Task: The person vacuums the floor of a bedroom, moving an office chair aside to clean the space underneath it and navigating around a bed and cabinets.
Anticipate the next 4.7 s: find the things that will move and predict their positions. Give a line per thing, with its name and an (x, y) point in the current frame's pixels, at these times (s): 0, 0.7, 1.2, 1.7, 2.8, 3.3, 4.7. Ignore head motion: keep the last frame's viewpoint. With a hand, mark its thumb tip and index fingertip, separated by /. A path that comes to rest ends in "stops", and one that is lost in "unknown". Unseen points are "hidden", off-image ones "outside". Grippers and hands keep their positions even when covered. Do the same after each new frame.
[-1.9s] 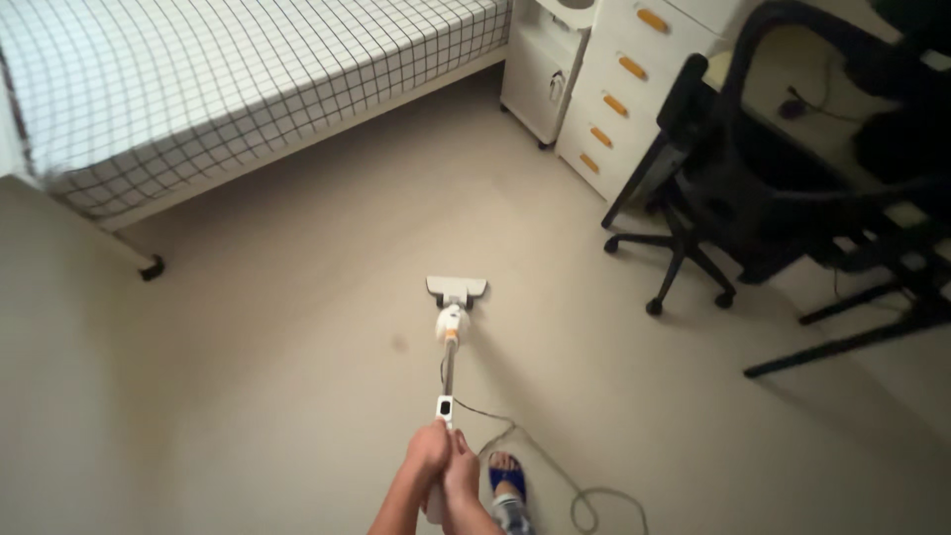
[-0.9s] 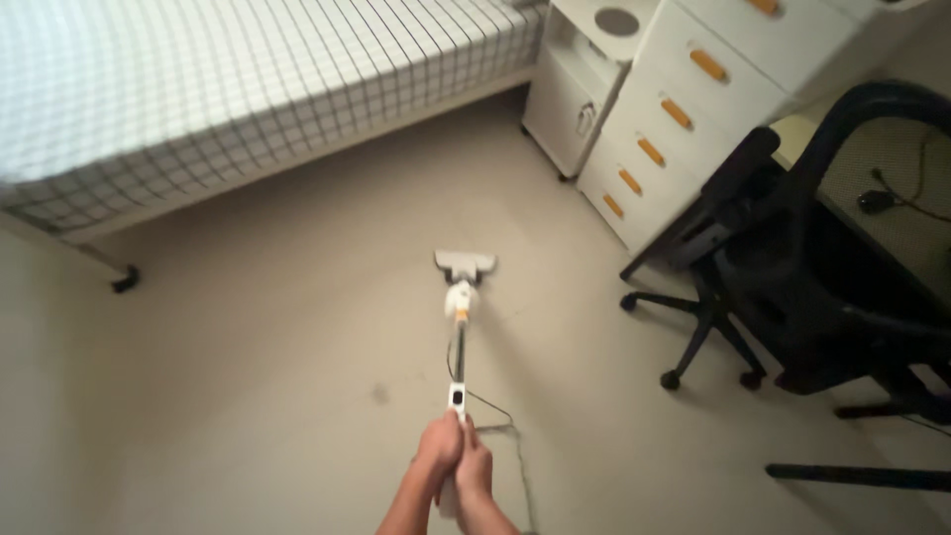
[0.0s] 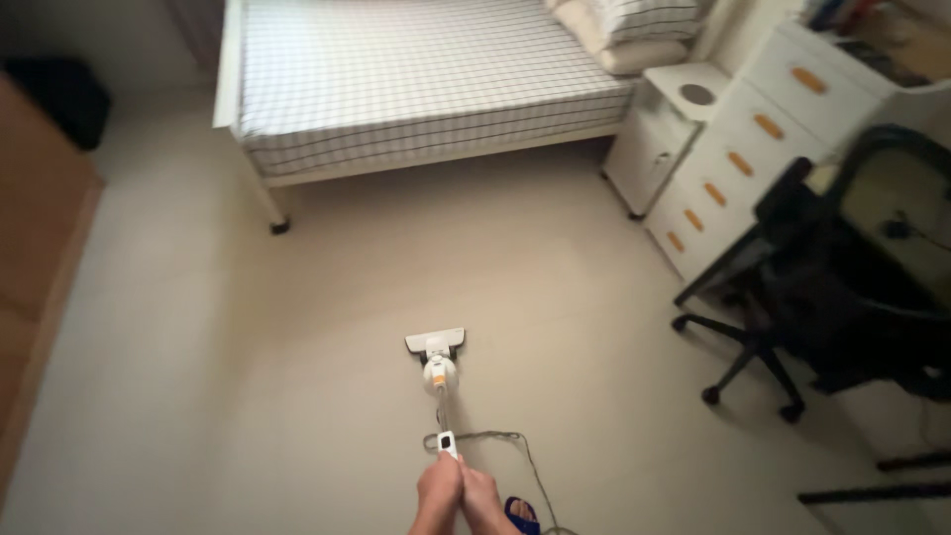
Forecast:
white stick vacuum cleaner: (440, 386) (290, 442) (301, 399) (259, 296) (215, 148) (153, 100) (47, 43)
left hand: (443, 445)/(449, 465) (312, 500)/(323, 520) (343, 433)/(362, 452) (291, 341)/(312, 362) (223, 180)/(230, 203) (175, 129)/(187, 145) (108, 59)/(135, 62)
right hand: (459, 447)/(443, 462) (313, 506)/outside (349, 431)/(342, 448) (287, 323)/(279, 347) (230, 177)/(227, 199) (171, 123)/(174, 145) (80, 22)/(105, 40)

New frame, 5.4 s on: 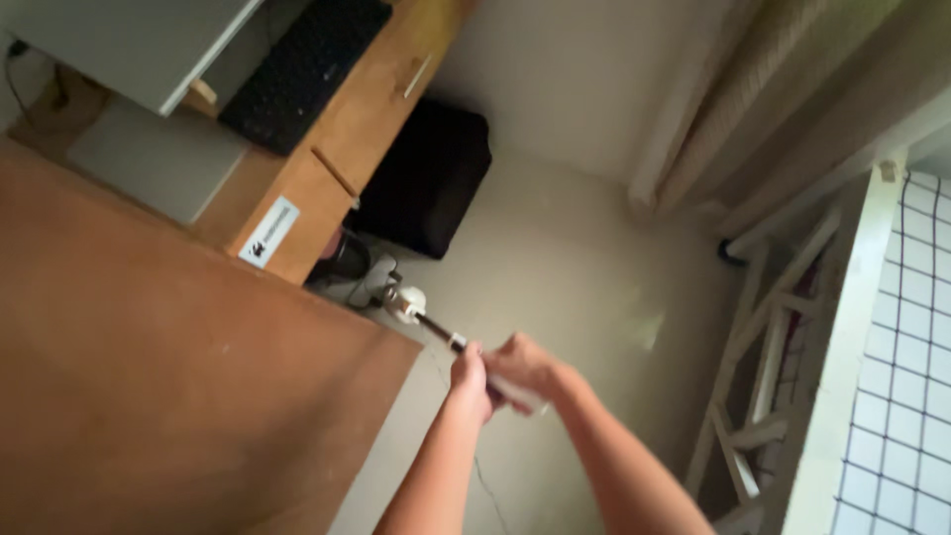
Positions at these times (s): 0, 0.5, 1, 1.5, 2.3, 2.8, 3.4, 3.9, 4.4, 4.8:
white stick vacuum cleaner: (418, 315) (414, 298) (475, 301) (509, 418) outside outside outside outside outside outside
left hand: (475, 339)/(490, 348) (452, 346)/(466, 357) (518, 343)/(536, 356) (564, 474)/(579, 494) outside outside outside outside outside outside
right hand: (473, 352)/(496, 383) (453, 354)/(457, 378) (536, 345)/(531, 371) (576, 498)/outside outside outside outside outside outside outside

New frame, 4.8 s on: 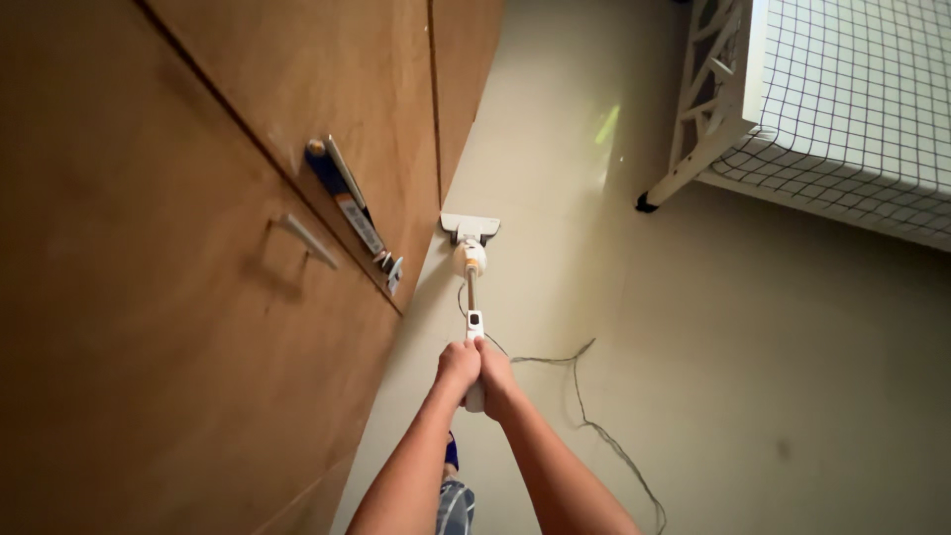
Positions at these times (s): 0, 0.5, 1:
white stick vacuum cleaner: (473, 279) (455, 296) (434, 407)
left hand: (470, 341)/(471, 357) (469, 359)/(471, 381) (443, 438)/(446, 464)
right hand: (479, 338)/(465, 352) (470, 363)/(453, 396) (451, 457)/(433, 492)

